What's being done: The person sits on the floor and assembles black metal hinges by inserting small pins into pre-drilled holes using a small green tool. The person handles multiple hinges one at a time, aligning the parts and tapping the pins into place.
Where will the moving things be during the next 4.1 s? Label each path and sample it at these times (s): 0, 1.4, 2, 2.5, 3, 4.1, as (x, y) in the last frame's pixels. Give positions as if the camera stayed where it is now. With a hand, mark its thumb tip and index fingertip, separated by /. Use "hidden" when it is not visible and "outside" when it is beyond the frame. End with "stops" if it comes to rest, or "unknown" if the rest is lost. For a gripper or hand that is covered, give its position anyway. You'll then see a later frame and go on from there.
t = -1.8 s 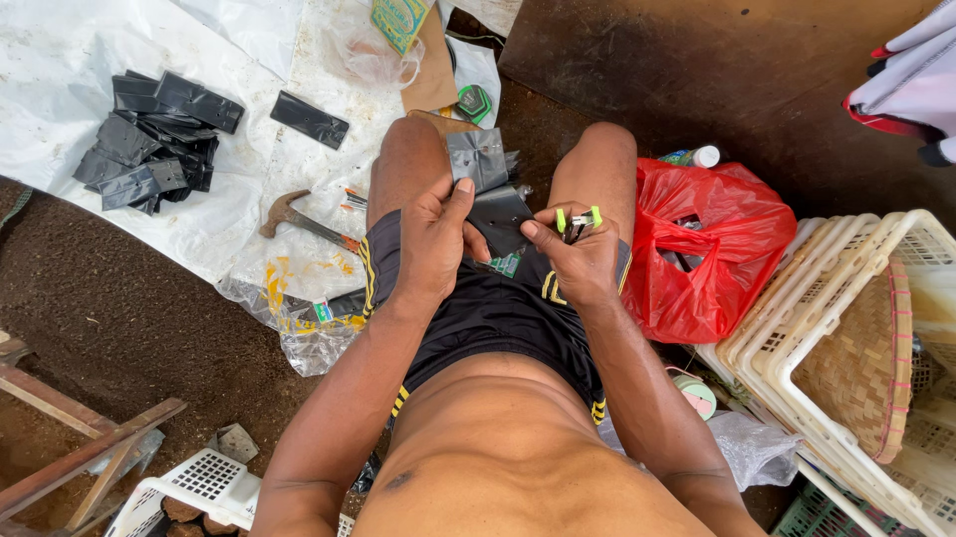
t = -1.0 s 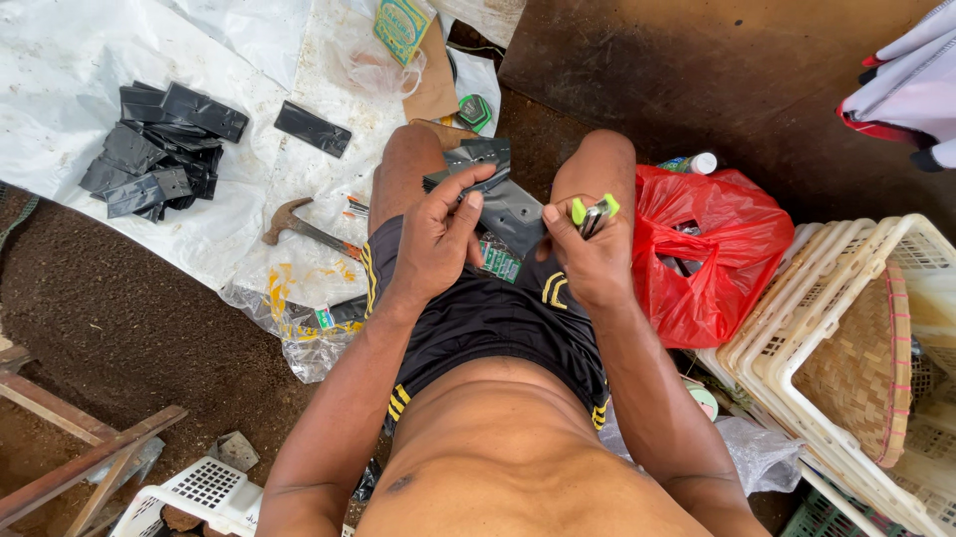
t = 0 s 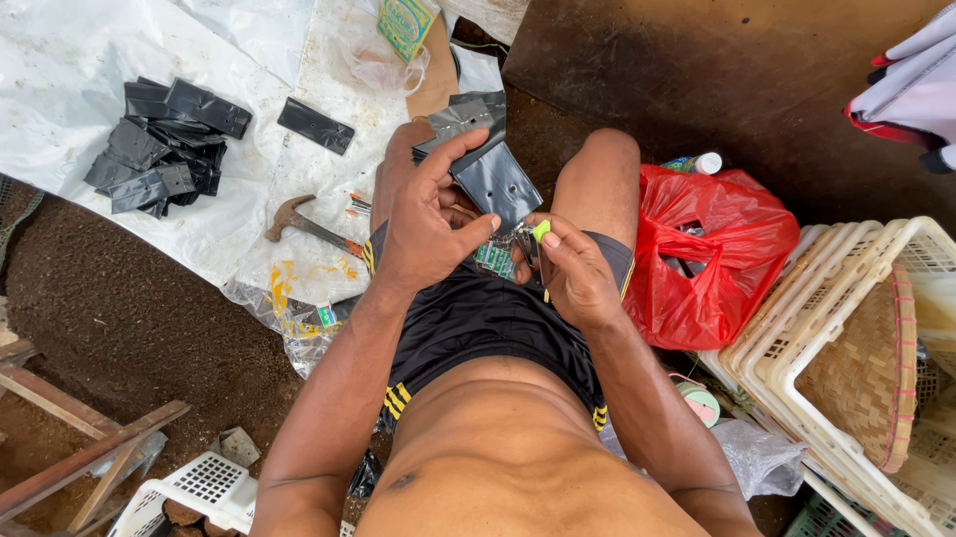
small green stapler: (536, 243) (542, 232) (542, 233) (541, 235) (543, 233) (574, 230)
bunch of folded black plastic bags: (480, 155) (493, 165) (493, 167) (499, 175) (503, 178) (522, 166)
left hand: (496, 220)/(483, 132) (504, 233)/(505, 141) (506, 236)/(505, 146) (511, 238)/(506, 151) (532, 221)/(511, 157) (526, 231)/(525, 144)
right hand: (550, 235)/(523, 224) (546, 220)/(528, 220) (545, 220)/(531, 223) (545, 223)/(534, 225) (544, 227)/(536, 228) (587, 214)/(558, 207)

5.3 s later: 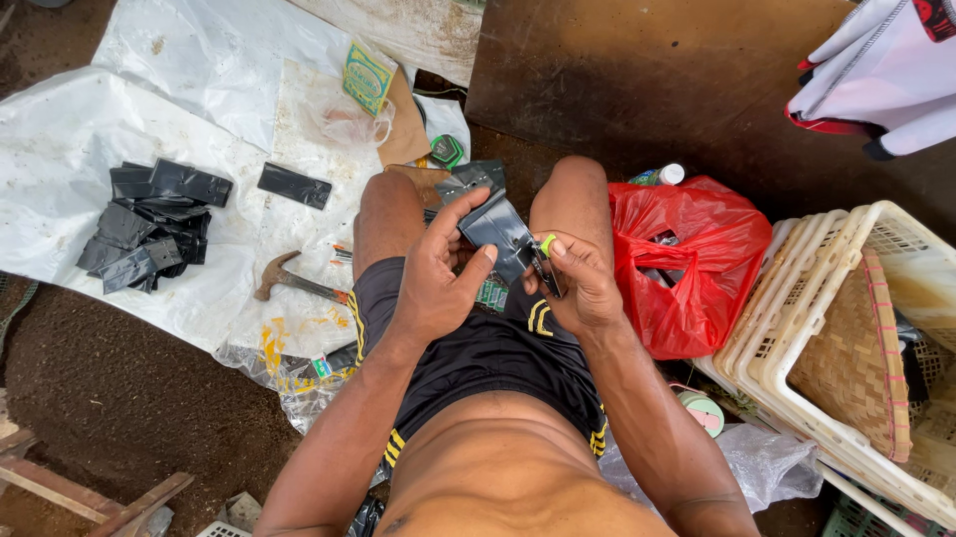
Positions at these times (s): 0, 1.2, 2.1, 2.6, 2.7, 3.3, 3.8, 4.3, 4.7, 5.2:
small green stapler: (545, 260) (517, 268) (560, 254) (566, 256) (569, 254) (560, 251) (527, 282) (525, 272) (524, 271) (534, 270)
left hand: (495, 253)/(485, 191) (498, 248)/(485, 191) (469, 223)/(484, 242) (468, 227)/(489, 207) (470, 235)/(491, 215) (489, 250)/(483, 199) (485, 260)/(481, 195) (488, 263)/(488, 199) (489, 265)/(488, 199) (490, 271)/(487, 205)
right hand: (555, 244)/(530, 243) (520, 262)/(510, 256) (512, 270)/(528, 256) (527, 255)/(529, 245) (531, 251)/(532, 249) (527, 256)/(528, 256) (533, 270)/(511, 266) (526, 259)/(507, 255) (525, 256)/(509, 256) (543, 253)/(520, 248)

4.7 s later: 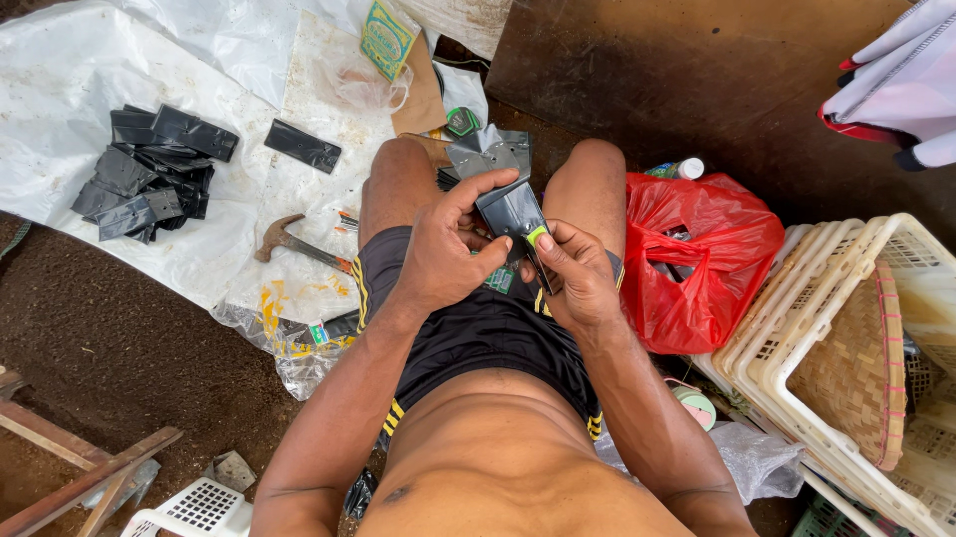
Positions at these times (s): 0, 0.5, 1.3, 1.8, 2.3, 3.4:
small green stapler: (541, 252) (551, 251) (552, 249) (533, 257) (558, 252) (596, 236)
left hand: (508, 242)/(514, 173) (508, 248)/(512, 180) (503, 228)/(509, 178) (507, 224)/(516, 177) (489, 234)/(510, 180) (489, 213)/(506, 190)
right hand: (544, 237)/(526, 235) (562, 234)/(538, 228) (564, 235)/(536, 227) (537, 245)/(520, 243) (548, 259)/(523, 234) (552, 222)/(554, 225)

